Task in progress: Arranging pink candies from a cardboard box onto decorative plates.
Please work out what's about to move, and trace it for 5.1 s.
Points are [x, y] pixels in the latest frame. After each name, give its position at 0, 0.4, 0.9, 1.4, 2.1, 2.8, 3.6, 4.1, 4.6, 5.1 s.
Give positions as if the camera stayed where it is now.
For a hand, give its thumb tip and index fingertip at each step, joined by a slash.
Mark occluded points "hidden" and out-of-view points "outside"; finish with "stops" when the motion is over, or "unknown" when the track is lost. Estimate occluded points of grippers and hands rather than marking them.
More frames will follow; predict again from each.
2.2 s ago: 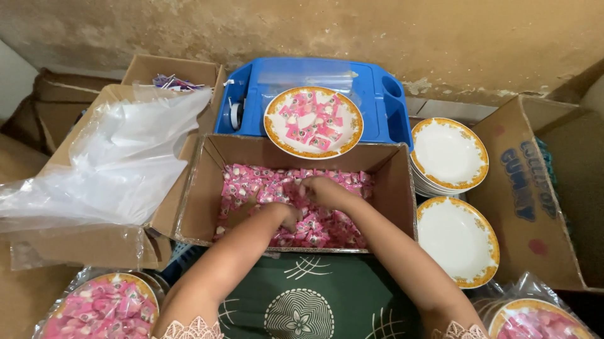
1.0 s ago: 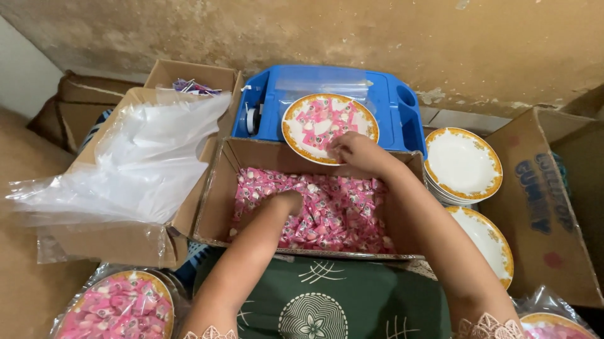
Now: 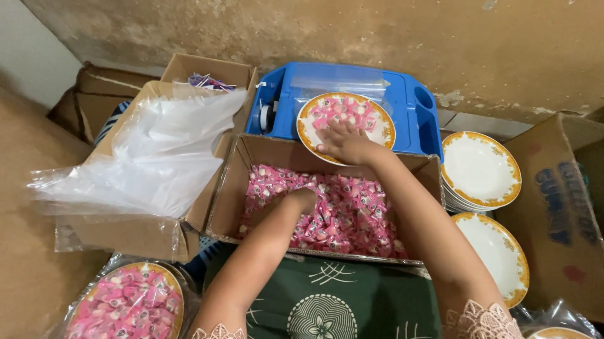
pink wrapped candy: hidden hidden hidden hidden hidden [364, 168] [336, 141] hidden hidden hidden
left hand: [307, 213]/[306, 210] [309, 212]/[309, 208] [307, 213]/[305, 207] [311, 221]/[309, 213] [308, 214]/[305, 207] [349, 179]/[356, 183] [330, 140]/[331, 140] [342, 147]/[339, 123] [355, 202]/[360, 200] [313, 241]/[322, 228]
right hand: [315, 148]/[322, 132] [333, 171]/[331, 148] [329, 171]/[341, 155] [319, 153]/[328, 141] [334, 217]/[335, 211] [350, 247]/[339, 235] [350, 240]/[339, 226] [350, 243]/[334, 221] [347, 232]/[339, 220] [348, 213]/[336, 204]

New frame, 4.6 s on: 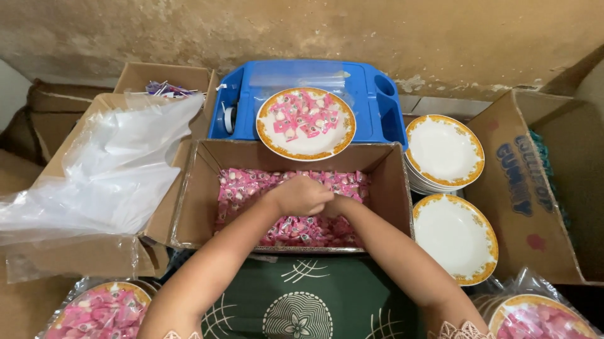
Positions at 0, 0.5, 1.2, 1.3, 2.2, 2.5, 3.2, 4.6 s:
pink wrapped candy: hidden [309, 197] [314, 167] [321, 155] [326, 145] stops
left hand: [323, 199]/[327, 196] [292, 241]/[300, 227] [290, 207]/[284, 206] [290, 205]/[285, 208] [288, 208]/[296, 203] [280, 206]/[289, 199] [321, 208]/[335, 187] [291, 237]/[298, 218]
right hand: [324, 229]/[315, 217] [320, 210]/[308, 202] [325, 171]/[318, 164] [333, 161]/[325, 156] [293, 205]/[303, 205] [321, 259]/[303, 230] [320, 232]/[311, 223] [317, 230]/[312, 229]

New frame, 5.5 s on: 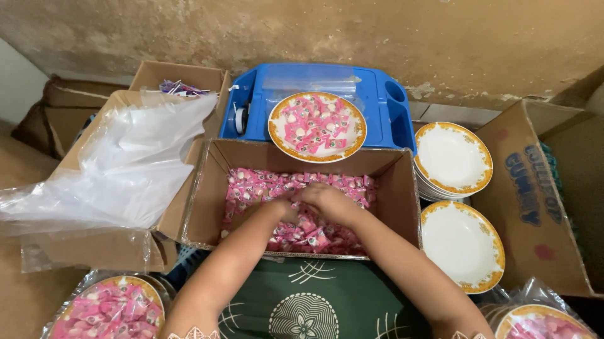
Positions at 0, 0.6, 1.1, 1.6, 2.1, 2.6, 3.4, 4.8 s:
pink wrapped candy: [296, 200] [328, 149] [327, 147] [326, 148] hidden hidden hidden hidden
pink wrapped candy: hidden hidden hidden hidden [316, 190] [306, 149] hidden hidden
left hand: [293, 223]/[291, 209] [297, 223]/[300, 213] [297, 213]/[299, 203] [292, 199]/[295, 193] [311, 196]/[319, 188] [294, 154]/[308, 143] [305, 212]/[313, 200] [300, 190]/[305, 185]
right hand: [308, 203]/[296, 200] [330, 156]/[323, 150] [328, 158]/[325, 152] [321, 221]/[318, 195] [330, 251]/[318, 234] [328, 247]/[318, 232] [333, 246]/[317, 237] [325, 194]/[319, 188]

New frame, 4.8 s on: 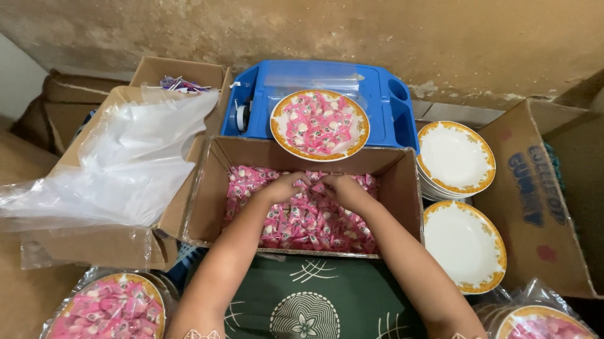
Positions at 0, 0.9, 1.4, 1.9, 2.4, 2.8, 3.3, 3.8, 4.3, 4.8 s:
pink wrapped candy: [318, 186] [332, 146] hidden hidden hidden hidden hidden hidden hidden hidden
pink wrapped candy: hidden hidden hidden hidden hidden hidden hidden hidden [324, 184] [298, 137]
left hand: [302, 189]/[307, 184] [295, 196]/[304, 189] [297, 197]/[304, 189] [296, 197]/[303, 191] [295, 199]/[300, 194] [296, 201]/[300, 194] [292, 198]/[295, 192] [295, 196]/[302, 189] [323, 189]/[328, 176] [300, 148]/[299, 142]
right hand: [327, 193]/[321, 187] [331, 155]/[329, 149] [310, 153]/[320, 143] [295, 154]/[307, 138] [284, 154]/[295, 136] [286, 155]/[296, 136] [317, 163]/[323, 162] [320, 248]/[314, 226] [336, 231]/[333, 226] [329, 229]/[324, 227]

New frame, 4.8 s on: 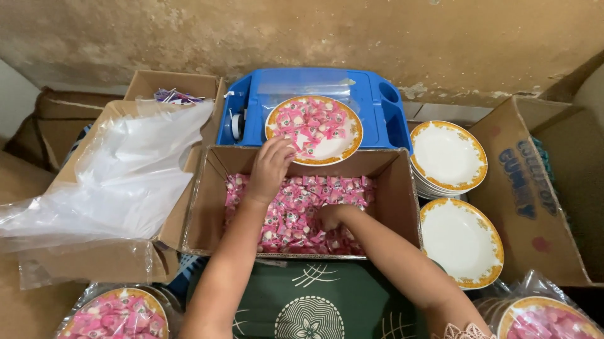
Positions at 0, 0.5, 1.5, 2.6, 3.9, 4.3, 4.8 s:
pink wrapped candy: hidden hidden hidden [315, 190] [327, 154] stops
left hand: [296, 156]/[295, 150] [298, 159]/[300, 143] [284, 246]/[276, 240] [285, 190]/[290, 190] [285, 203]/[287, 203] [281, 200]/[284, 200] [292, 196]/[292, 195]
right hand: [328, 235]/[323, 233] [322, 234]/[317, 233] [326, 254]/[315, 238] [313, 199]/[311, 194] [336, 151]/[329, 150] [311, 219]/[309, 202] [320, 235]/[314, 232]

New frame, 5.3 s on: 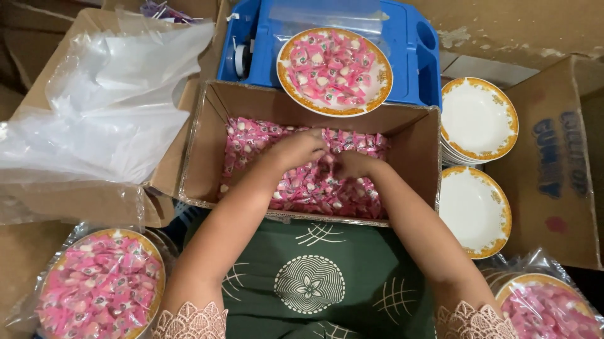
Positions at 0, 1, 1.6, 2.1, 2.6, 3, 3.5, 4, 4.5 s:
pink wrapped candy: [326, 151] [303, 92] hidden hidden hidden hidden hidden hidden hidden
pink wrapped candy: hidden hidden hidden [339, 153] [346, 134] [377, 104] [371, 100] [362, 95] hidden
left hand: [323, 156]/[324, 154] [310, 97]/[309, 78] [297, 187]/[308, 157] [301, 172]/[304, 163] [300, 164]/[297, 155] [302, 162]/[298, 150] [301, 162]/[297, 153] [300, 163]/[297, 154] [297, 154]/[296, 145]
right hand: [339, 184]/[336, 176] [337, 181]/[336, 177] [342, 172]/[342, 168] [345, 161]/[342, 158] [358, 132]/[355, 126] [380, 98]/[384, 102] [384, 100]/[380, 88] [356, 105]/[355, 100] [348, 162]/[351, 164]

